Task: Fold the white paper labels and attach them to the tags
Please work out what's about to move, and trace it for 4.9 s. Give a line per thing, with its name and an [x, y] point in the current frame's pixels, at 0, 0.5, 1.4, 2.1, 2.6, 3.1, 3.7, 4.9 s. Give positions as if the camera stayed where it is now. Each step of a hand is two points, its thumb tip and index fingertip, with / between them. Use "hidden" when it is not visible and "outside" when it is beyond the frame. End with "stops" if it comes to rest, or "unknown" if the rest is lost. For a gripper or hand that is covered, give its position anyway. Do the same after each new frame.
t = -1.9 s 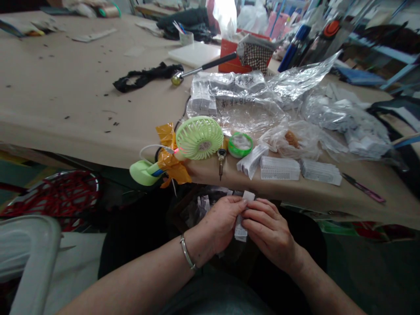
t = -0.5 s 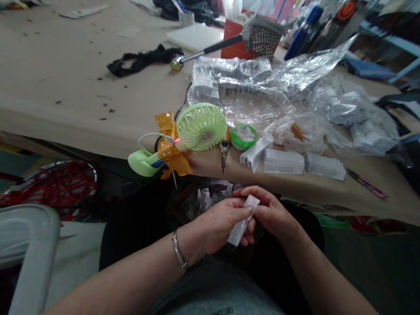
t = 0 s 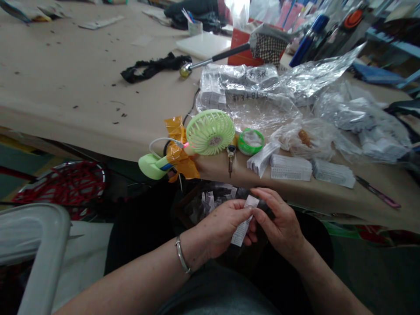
white paper labels: [245, 220] [238, 217] [228, 190] [228, 185] hidden hidden hidden hidden
white paper labels: hidden hidden hidden hidden hidden [263, 173] [255, 202] [262, 210]
left hand: [261, 210]/[260, 218] [250, 202]/[253, 210] [226, 185]/[231, 190] [225, 179]/[230, 185] [224, 192]/[229, 187] [248, 192]/[252, 199] [261, 191]/[265, 194] [270, 199]/[273, 203]
right hand: [255, 210]/[250, 194] [250, 197]/[249, 198] [233, 185]/[234, 189] [233, 179]/[233, 184] [259, 187]/[258, 180] [268, 187]/[264, 187] [283, 186]/[281, 176] [311, 193]/[326, 174]

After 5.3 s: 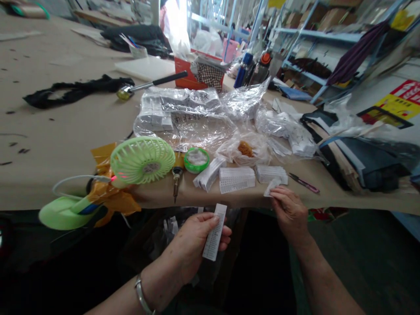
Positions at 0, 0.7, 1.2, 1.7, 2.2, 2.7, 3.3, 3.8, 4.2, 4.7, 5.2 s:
white paper labels: [215, 232] [207, 233] [208, 237] [202, 254] [201, 269] [196, 254] [187, 252] [176, 222] [175, 218] [176, 214] [176, 220]
left hand: [223, 217]/[225, 221] [217, 220]/[219, 222] [214, 219]/[221, 226] [214, 233]/[217, 240] [216, 253]/[218, 260] [211, 239]/[210, 248] [200, 233]/[202, 242] [181, 226]/[186, 231] [172, 214]/[180, 217] [171, 210]/[179, 215] [169, 216]/[178, 219]
right hand: [273, 199]/[270, 195] [215, 243]/[207, 246] [225, 221]/[225, 214] [211, 227]/[213, 227] [212, 258]/[203, 246] [207, 239]/[202, 219] [198, 227]/[198, 222] [180, 218]/[185, 223] [179, 211]/[181, 216] [180, 208]/[180, 212] [186, 215]/[185, 211]

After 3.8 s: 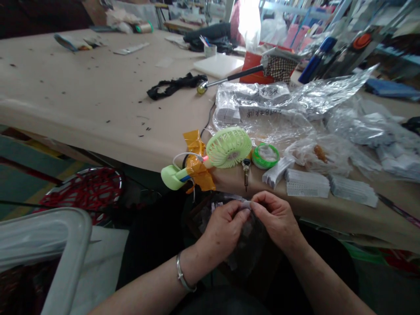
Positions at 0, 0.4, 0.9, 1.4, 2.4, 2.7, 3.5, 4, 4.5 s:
white paper labels: hidden hidden hidden hidden [274, 210] [273, 216] [283, 225] [282, 231] [281, 235]
left hand: [251, 211]/[255, 217] [245, 198]/[249, 203] [244, 194]/[249, 201] [241, 200]/[247, 204] [283, 199]/[287, 205] [281, 205]/[285, 209] [299, 215]/[299, 220] [290, 218]/[291, 222] [289, 220]/[293, 225]
right hand: [252, 204]/[253, 209] [249, 197]/[249, 202] [251, 195]/[249, 199] [256, 203]/[254, 199] [283, 226]/[276, 226] [298, 204]/[298, 192] [289, 233]/[283, 236] [336, 208]/[347, 191] [358, 221]/[352, 214]

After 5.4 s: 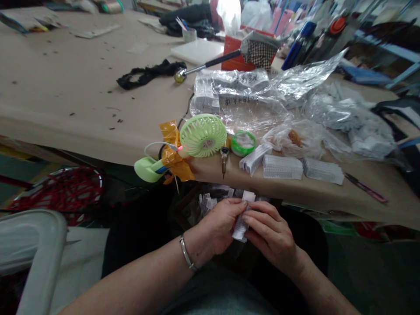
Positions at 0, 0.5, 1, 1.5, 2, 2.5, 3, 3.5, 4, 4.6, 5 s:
white paper labels: [243, 216] [249, 230] [243, 221] [240, 220] [238, 203] [222, 191] [223, 187] [222, 185] hidden hidden hidden
left hand: [255, 203]/[256, 208] [260, 216]/[263, 226] [255, 207]/[255, 218] [251, 206]/[253, 216] [244, 204]/[246, 216] [220, 187]/[225, 189] [219, 184]/[225, 187] [219, 181]/[225, 186] [210, 195]/[215, 190] [220, 203]/[224, 203] [244, 193]/[249, 199]
right hand: [251, 231]/[246, 223] [259, 224]/[247, 211] [256, 211]/[252, 193] [253, 209]/[251, 192] [243, 200]/[244, 204] [226, 187]/[227, 191] [227, 183]/[226, 187] [227, 181]/[227, 185] [248, 163]/[245, 156] [252, 183]/[253, 172] [257, 189]/[253, 191]

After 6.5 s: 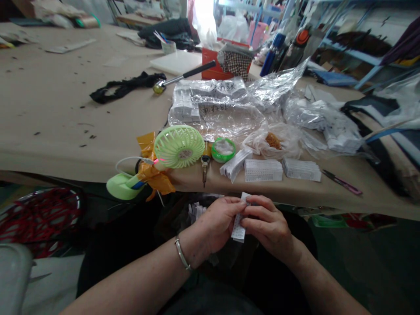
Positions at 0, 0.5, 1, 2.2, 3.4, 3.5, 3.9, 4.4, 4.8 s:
white paper labels: [241, 218] [240, 220] [239, 220] [232, 226] [225, 232] [224, 231] [218, 229] [207, 227] [204, 201]
left hand: [254, 206]/[253, 207] [247, 205]/[250, 209] [248, 206]/[253, 209] [239, 208]/[246, 215] [239, 218]/[238, 228] [237, 218]/[236, 227] [230, 213]/[232, 221] [218, 211]/[221, 221] [202, 199]/[207, 202]
right hand: [246, 224]/[242, 227] [288, 191]/[294, 176] [261, 222]/[255, 221] [247, 210]/[247, 207] [237, 218]/[232, 199] [235, 219]/[229, 201] [230, 210]/[228, 203] [216, 203]/[219, 207] [206, 197]/[208, 200]

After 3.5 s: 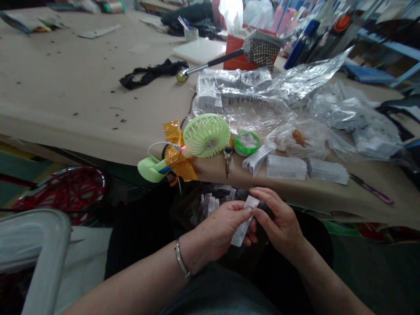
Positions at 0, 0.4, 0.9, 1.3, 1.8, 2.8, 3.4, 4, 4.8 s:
white paper labels: [245, 221] [239, 219] [228, 215] [226, 190] [226, 186] hidden hidden hidden hidden
white paper labels: hidden hidden hidden hidden hidden hidden [252, 195] [252, 204] [261, 211]
left hand: [260, 210]/[258, 219] [253, 205]/[254, 213] [240, 201]/[242, 212] [225, 189]/[229, 192] [223, 183]/[229, 188] [223, 195]/[227, 189] [255, 185]/[260, 191] [260, 192]/[263, 195] [275, 198]/[275, 202]
right hand: [256, 211]/[250, 194] [252, 202]/[248, 195] [238, 194]/[240, 198] [229, 187]/[230, 190] [230, 183]/[230, 186] [255, 183]/[256, 171] [260, 208]/[254, 207] [282, 185]/[279, 182] [270, 217]/[264, 213]

